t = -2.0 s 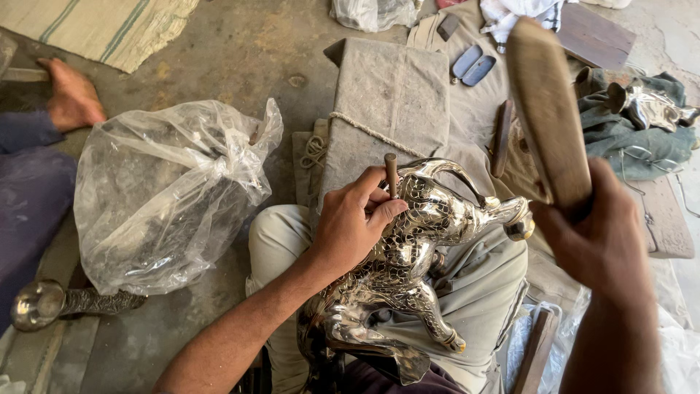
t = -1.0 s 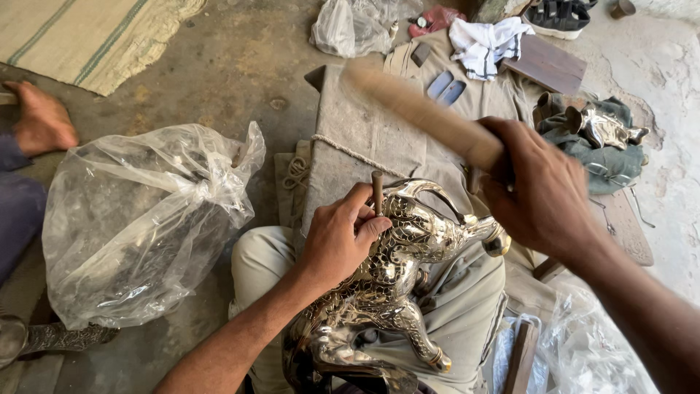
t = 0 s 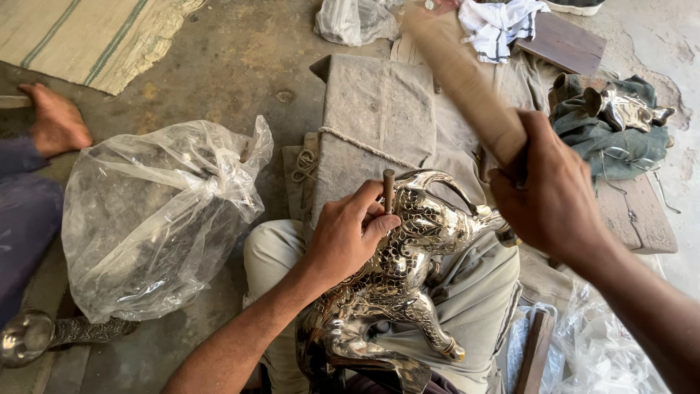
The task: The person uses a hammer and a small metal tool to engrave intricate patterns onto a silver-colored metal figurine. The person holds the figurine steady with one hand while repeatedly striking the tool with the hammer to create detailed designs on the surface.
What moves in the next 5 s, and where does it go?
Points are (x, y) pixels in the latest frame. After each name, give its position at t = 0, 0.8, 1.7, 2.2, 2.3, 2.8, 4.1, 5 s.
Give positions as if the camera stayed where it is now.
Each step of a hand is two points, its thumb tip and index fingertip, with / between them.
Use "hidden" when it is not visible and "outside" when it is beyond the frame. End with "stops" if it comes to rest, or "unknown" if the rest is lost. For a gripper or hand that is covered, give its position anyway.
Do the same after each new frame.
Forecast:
wooden mallet stick: (476, 98) (493, 103) (474, 155) (499, 165) (505, 165) (498, 204) (519, 142) (507, 208)
small metal engraving chisel: (388, 194) (377, 196) (264, 266) (330, 213) (357, 205) (385, 214) (385, 216) (390, 225)
engraved silver elephant figurine: (392, 274) (385, 264) (376, 272) (378, 274) (377, 272) (382, 281) stops
left hand: (397, 221)/(388, 200) (389, 215)/(383, 197) (284, 280)/(276, 264) (346, 240)/(339, 225) (375, 226)/(365, 212) (393, 239)/(388, 211) (391, 240)/(383, 220) (393, 246)/(387, 231)
right hand: (502, 170)/(510, 130) (500, 192)/(517, 145) (459, 208)/(477, 179) (484, 219)/(513, 198) (492, 226)/(520, 195) (533, 220)/(519, 184) (537, 192)/(538, 136) (540, 215)/(520, 177)

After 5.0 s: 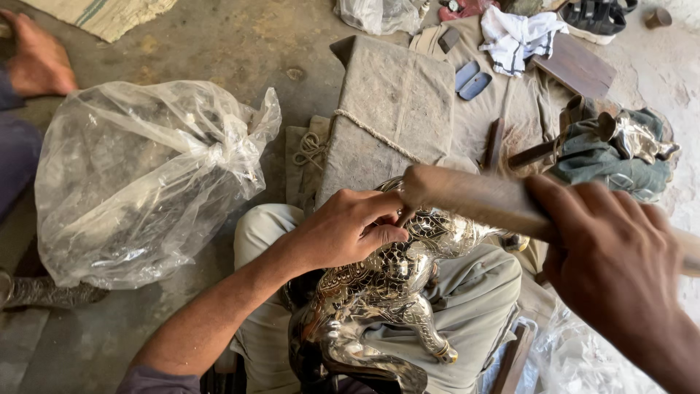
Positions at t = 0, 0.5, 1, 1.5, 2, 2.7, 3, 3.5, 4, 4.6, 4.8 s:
wooden mallet stick: (525, 212) (477, 185) (426, 114) (452, 171) (452, 171) (437, 141) (458, 178) (454, 134) (460, 189) (491, 122) (486, 131)
small metal engraving chisel: (405, 217) (381, 197) (376, 199) (377, 201) (379, 205) (382, 205) stops
left hand: (405, 238)/(401, 222) (390, 221)/(383, 206) (388, 220)/(379, 207) (388, 222)/(381, 213) (388, 226)/(383, 212) (386, 229)/(378, 216) (386, 230)/(379, 218) (385, 227)/(379, 214) (384, 229)/(384, 214) (387, 231)/(387, 213) (387, 230)/(389, 212)
right hand: (558, 223)/(543, 183) (509, 195)/(514, 198) (454, 176)/(473, 159) (473, 173)/(481, 166) (471, 180)/(480, 175) (456, 196)/(479, 179) (480, 184)/(487, 178) (456, 196)/(474, 164) (490, 196)/(492, 185) (468, 195)/(495, 170) (475, 197)/(505, 180)

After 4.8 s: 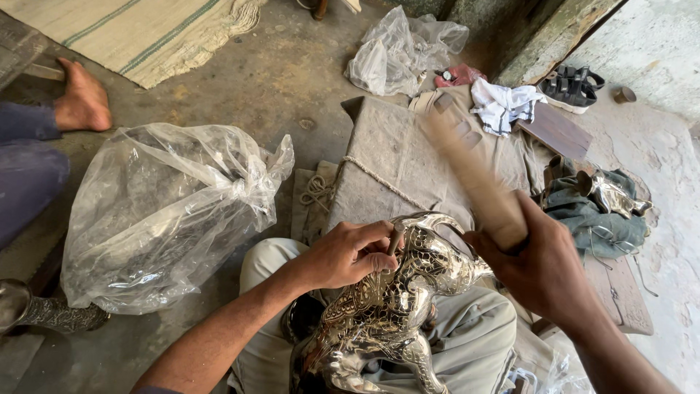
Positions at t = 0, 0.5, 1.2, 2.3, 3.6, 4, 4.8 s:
wooden mallet stick: (481, 181) (459, 221) (458, 161) (460, 215) (522, 347) (522, 351) (565, 333)
small metal engraving chisel: (394, 242) (382, 226) (387, 235) (387, 235) (203, 304) (268, 330) (354, 241)
left hand: (395, 265)/(396, 248) (388, 249)/(388, 237) (391, 259)/(387, 248) (392, 258)/(390, 245) (231, 315)/(221, 297) (277, 332)/(278, 325) (359, 241)/(356, 225)
right hand: (474, 237)/(500, 223) (502, 245)/(508, 245) (463, 215)/(479, 195) (477, 228)/(492, 225) (493, 349)/(487, 352) (494, 351)/(493, 360) (526, 336)/(544, 330)

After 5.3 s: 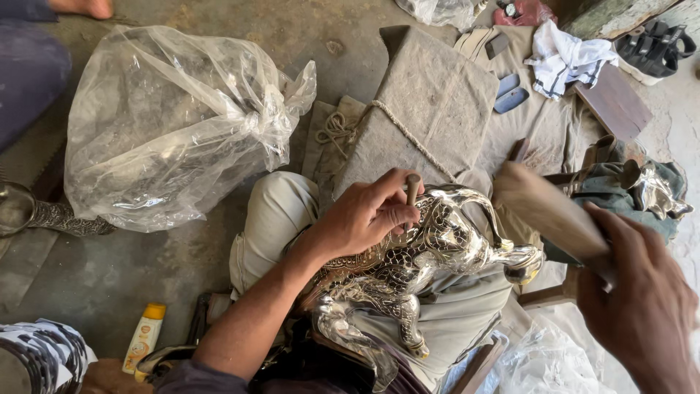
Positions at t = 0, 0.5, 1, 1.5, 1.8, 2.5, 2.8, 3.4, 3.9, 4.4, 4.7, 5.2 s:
wooden mallet stick: (558, 221) (545, 173) (541, 177) (543, 177) (530, 173) (517, 192) (550, 228) (543, 234) (548, 142) (547, 136) (575, 202) (527, 172)
small metal engraving chisel: (411, 197) (411, 194) (412, 197) (414, 198) (418, 199) (417, 202) (418, 213) (423, 198) stops
left hand: (415, 213)/(417, 192) (414, 210)/(413, 196) (416, 208)/(413, 196) (420, 212)/(416, 200) (426, 215)/(418, 203) (423, 217)/(417, 205) (423, 223)/(428, 206) (430, 210)/(423, 194) (430, 204)/(420, 191) (431, 206)/(421, 191) (433, 207)/(423, 192) (432, 210)/(425, 196)
right hand: (585, 263)/(600, 214) (566, 223)/(582, 163) (581, 200)/(565, 152) (573, 203)/(571, 151) (575, 216)/(563, 175) (571, 227)/(554, 188) (569, 237)/(570, 197) (567, 241)/(543, 205) (573, 198)/(578, 160) (575, 199)/(575, 169) (572, 197)/(563, 168) (572, 208)/(566, 182)

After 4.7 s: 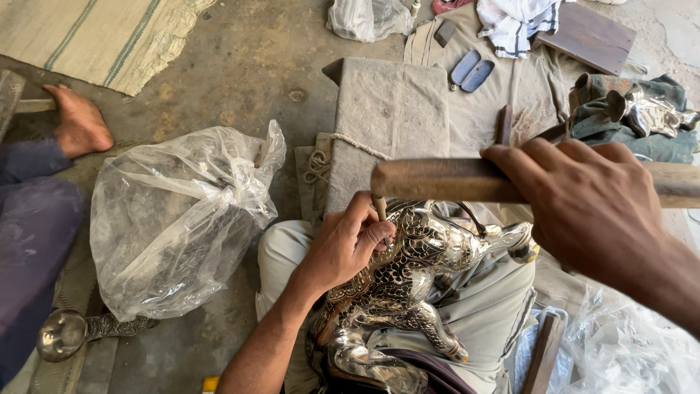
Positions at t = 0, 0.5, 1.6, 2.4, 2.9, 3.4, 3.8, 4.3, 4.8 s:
wooden mallet stick: (525, 182) (474, 164) (524, 208) (500, 155) (497, 180) (502, 122) (478, 175) (479, 173) (491, 174)
small metal engraving chisel: (382, 214) (383, 215) (338, 208) (384, 230) (377, 236) (379, 234) (379, 235) (380, 229) (369, 222)
left hand: (390, 224)/(382, 211) (390, 227)/(385, 214) (350, 217)/(344, 201) (391, 254)/(382, 238) (387, 256)/(376, 240) (385, 257)/(380, 242) (387, 258)/(379, 244) (386, 251)/(382, 237) (382, 245)/(373, 231)
right hand: (519, 178)/(504, 152) (524, 187)/(514, 162) (565, 224)/(551, 184) (509, 197)/(507, 169) (504, 184)/(484, 150) (512, 191)/(491, 159) (513, 197)/(497, 171) (525, 206)/(515, 180) (502, 185)/(495, 161)

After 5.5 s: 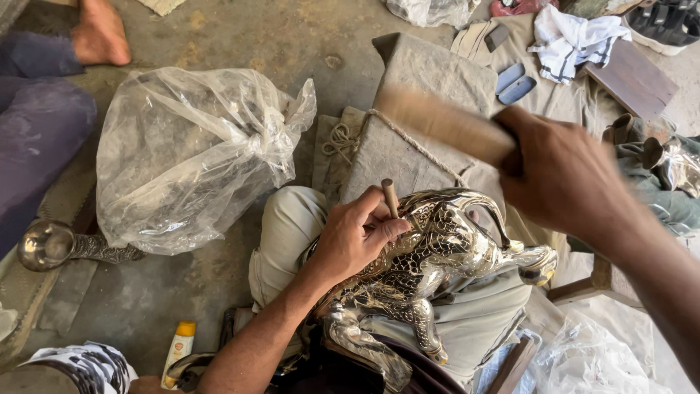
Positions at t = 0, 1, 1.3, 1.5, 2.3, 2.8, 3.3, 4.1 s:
wooden mallet stick: (476, 137) (456, 161) (511, 179) (518, 182) (584, 319) (506, 326) (525, 334) (460, 191)
small metal engraving chisel: (393, 202) (395, 205) (396, 209) (396, 210) (291, 241) (305, 255) (355, 232) (383, 228)
left hand: (407, 226)/(393, 213) (408, 228)/(395, 216) (410, 227)/(394, 217) (409, 227)/(396, 216) (310, 245)/(299, 233) (316, 257)/(303, 243) (365, 236)/(357, 223) (393, 230)/(387, 225)
right hand: (507, 167)/(502, 155) (484, 168)/(473, 161) (480, 168)/(476, 161) (490, 170)/(483, 168) (543, 311)/(554, 309) (493, 309)/(491, 311) (511, 312)/(511, 313) (464, 186)/(440, 148)

